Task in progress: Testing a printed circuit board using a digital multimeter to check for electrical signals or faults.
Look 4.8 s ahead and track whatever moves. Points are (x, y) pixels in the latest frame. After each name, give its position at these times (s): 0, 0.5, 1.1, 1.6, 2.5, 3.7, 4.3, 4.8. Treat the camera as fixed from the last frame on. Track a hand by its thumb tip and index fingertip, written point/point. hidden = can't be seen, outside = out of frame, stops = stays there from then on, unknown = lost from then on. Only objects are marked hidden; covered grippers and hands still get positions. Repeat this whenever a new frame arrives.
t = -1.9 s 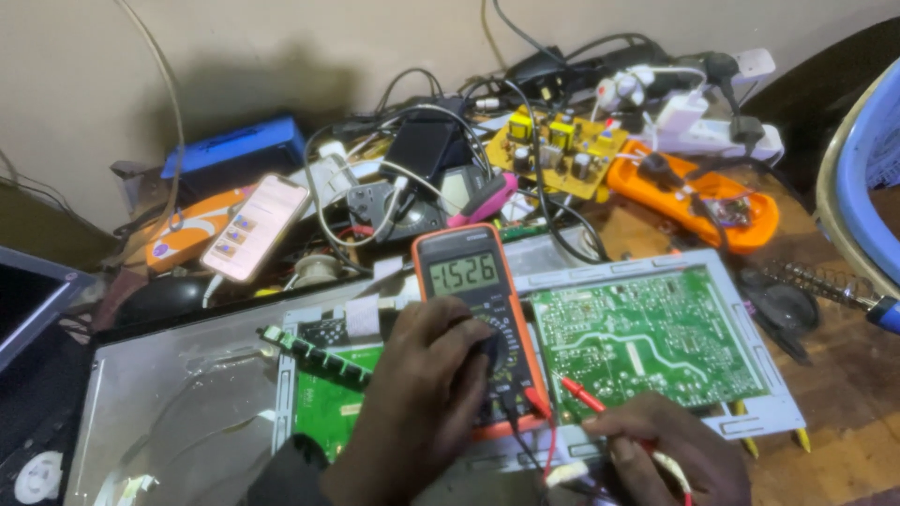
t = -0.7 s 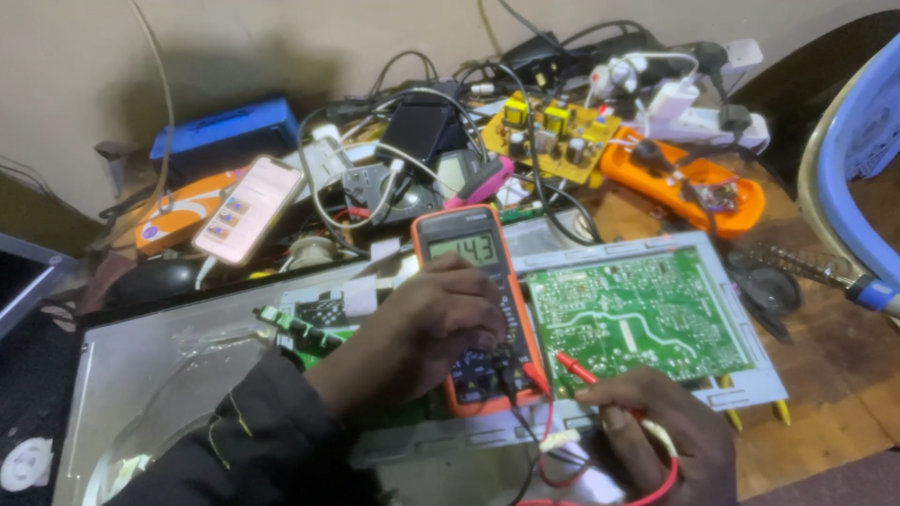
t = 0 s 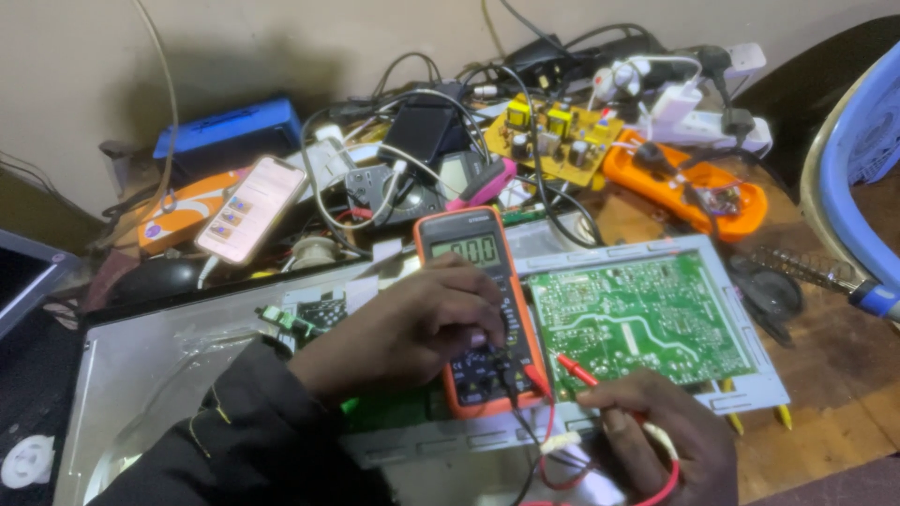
red multimeter test probe: (598, 384) (597, 385) (599, 386) (599, 385) (611, 393) (631, 326) (609, 305) (611, 306)
left hand: (488, 334)/(497, 351) (477, 332)/(492, 350) (489, 334)/(497, 351) (474, 320)/(493, 359) (606, 476)/(612, 451) (554, 339)/(570, 314) (560, 329)/(566, 306) (562, 332)/(564, 306)
right hand: (611, 408)/(583, 407) (611, 408)/(583, 407) (614, 409)/(585, 406) (611, 410)/(583, 409) (626, 421)/(596, 414) (638, 340)/(621, 324) (621, 334)/(605, 305) (622, 336)/(609, 306)

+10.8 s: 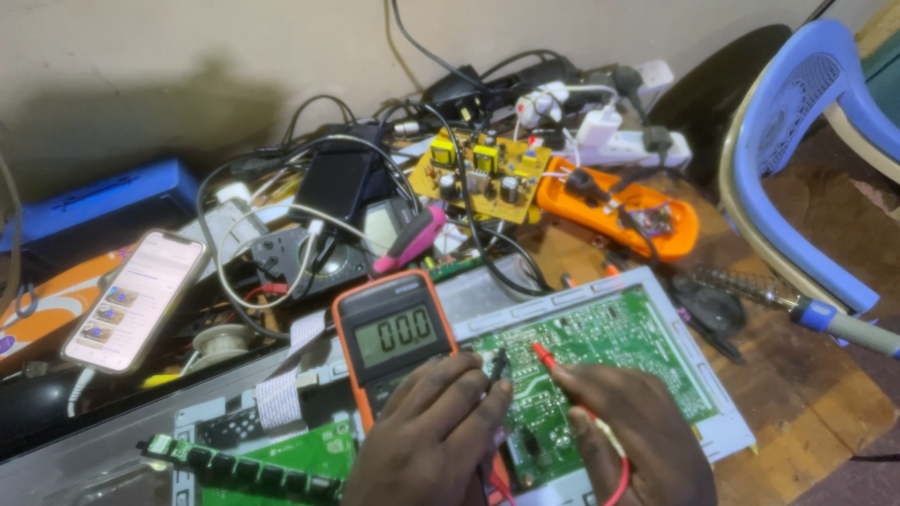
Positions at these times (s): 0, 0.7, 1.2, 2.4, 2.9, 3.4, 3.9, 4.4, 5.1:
red multimeter test probe: (560, 375) (562, 375) (566, 373) (565, 371) (566, 371) (622, 329) (602, 334) (591, 335) (585, 333)
left hand: (509, 425)/(509, 388) (511, 425)/(509, 388) (509, 427)/(509, 387) (513, 424)/(508, 388) (509, 425)/(508, 388) (498, 435)/(511, 386) (505, 429)/(511, 387) (508, 417)/(508, 388) (502, 406)/(506, 386)
right hand: (578, 421)/(558, 376) (576, 417)/(558, 375) (584, 412)/(564, 372) (580, 411)/(562, 372) (577, 411)/(560, 373) (643, 335)/(622, 331) (617, 334)/(604, 331) (612, 338)/(593, 334) (605, 338)/(580, 336)

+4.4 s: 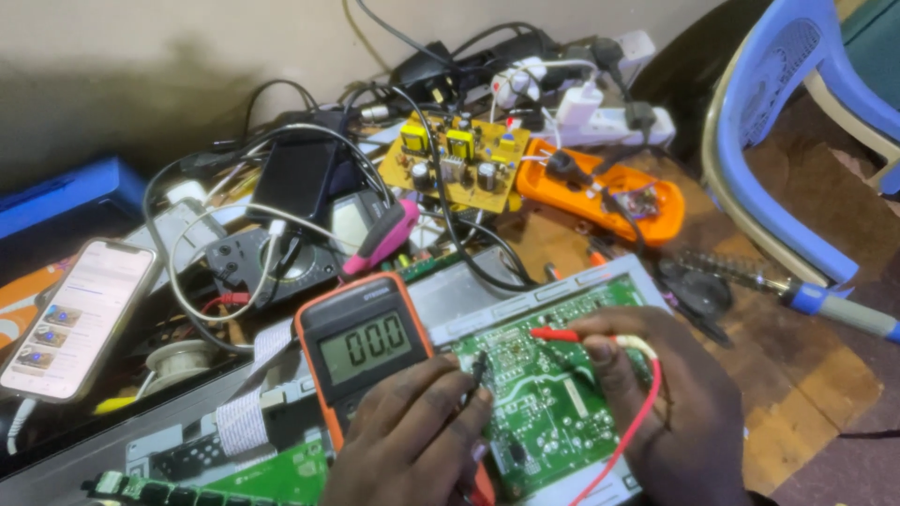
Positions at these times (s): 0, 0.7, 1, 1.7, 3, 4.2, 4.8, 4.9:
red multimeter test probe: (577, 337) (570, 335) (571, 334) (572, 332) (612, 334) (658, 339) (664, 333) (664, 333)
left hand: (490, 431)/(489, 398) (484, 419)/(487, 395) (482, 413)/(487, 392) (482, 415)/(487, 394) (489, 425)/(489, 396) stops
right hand: (599, 342)/(578, 335) (591, 341)/(564, 337) (590, 339)/(567, 337) (592, 338)/(567, 331) (632, 328)/(607, 329) (689, 328)/(655, 337) (696, 320)/(659, 333) (695, 318)/(662, 330)

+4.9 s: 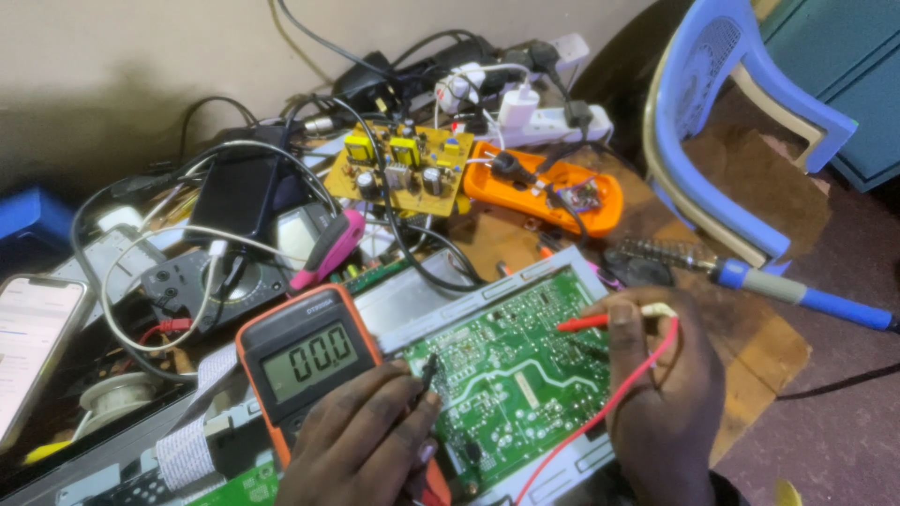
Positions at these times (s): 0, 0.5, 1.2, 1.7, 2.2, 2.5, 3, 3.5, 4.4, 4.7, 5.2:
left hand: (434, 430)/(437, 400) (437, 432)/(439, 400) (438, 440)/(441, 400) (436, 434)/(438, 401) (437, 435)/(438, 401) (437, 436)/(438, 403) (436, 437)/(440, 402) (435, 440)/(439, 402) (440, 440)/(438, 398) (437, 440)/(439, 399) (422, 457)/(441, 404)
right hand: (627, 304)/(601, 318) (624, 304)/(602, 317) (623, 308)/(602, 319) (601, 309)/(590, 306) (598, 308)/(587, 309) (596, 309)/(585, 310) (590, 311)/(580, 305) (592, 308)/(584, 310) stops

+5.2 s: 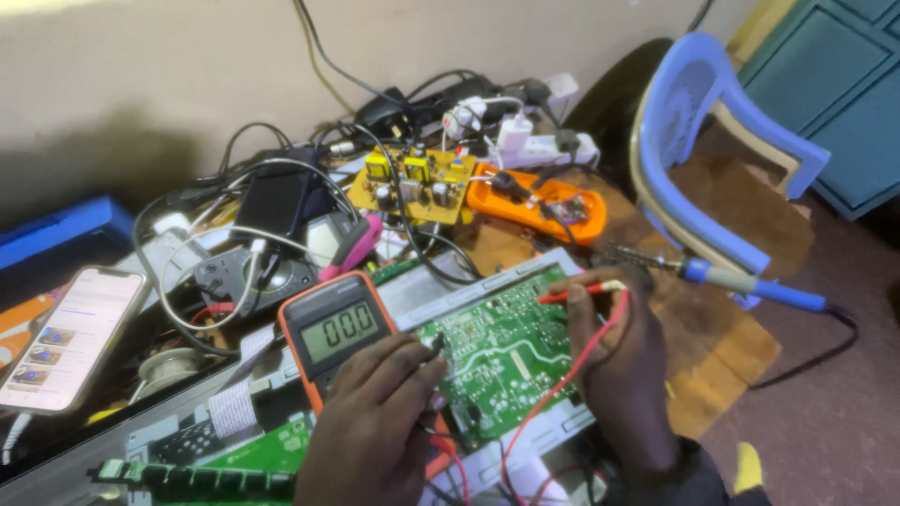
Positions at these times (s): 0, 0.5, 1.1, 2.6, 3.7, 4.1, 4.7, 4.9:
left hand: (432, 405)/(448, 362) (437, 408)/(453, 368) (434, 398)/(450, 360) (437, 398)/(449, 360) (441, 367)/(449, 354) (441, 373)/(447, 353) stops
right hand: (577, 285)/(570, 291) (584, 288)/(572, 296) (584, 281)/(570, 290) (586, 276)/(575, 286) (585, 286)/(580, 288) (578, 295)/(564, 301) (568, 296)/(559, 295) (562, 295)/(550, 298)

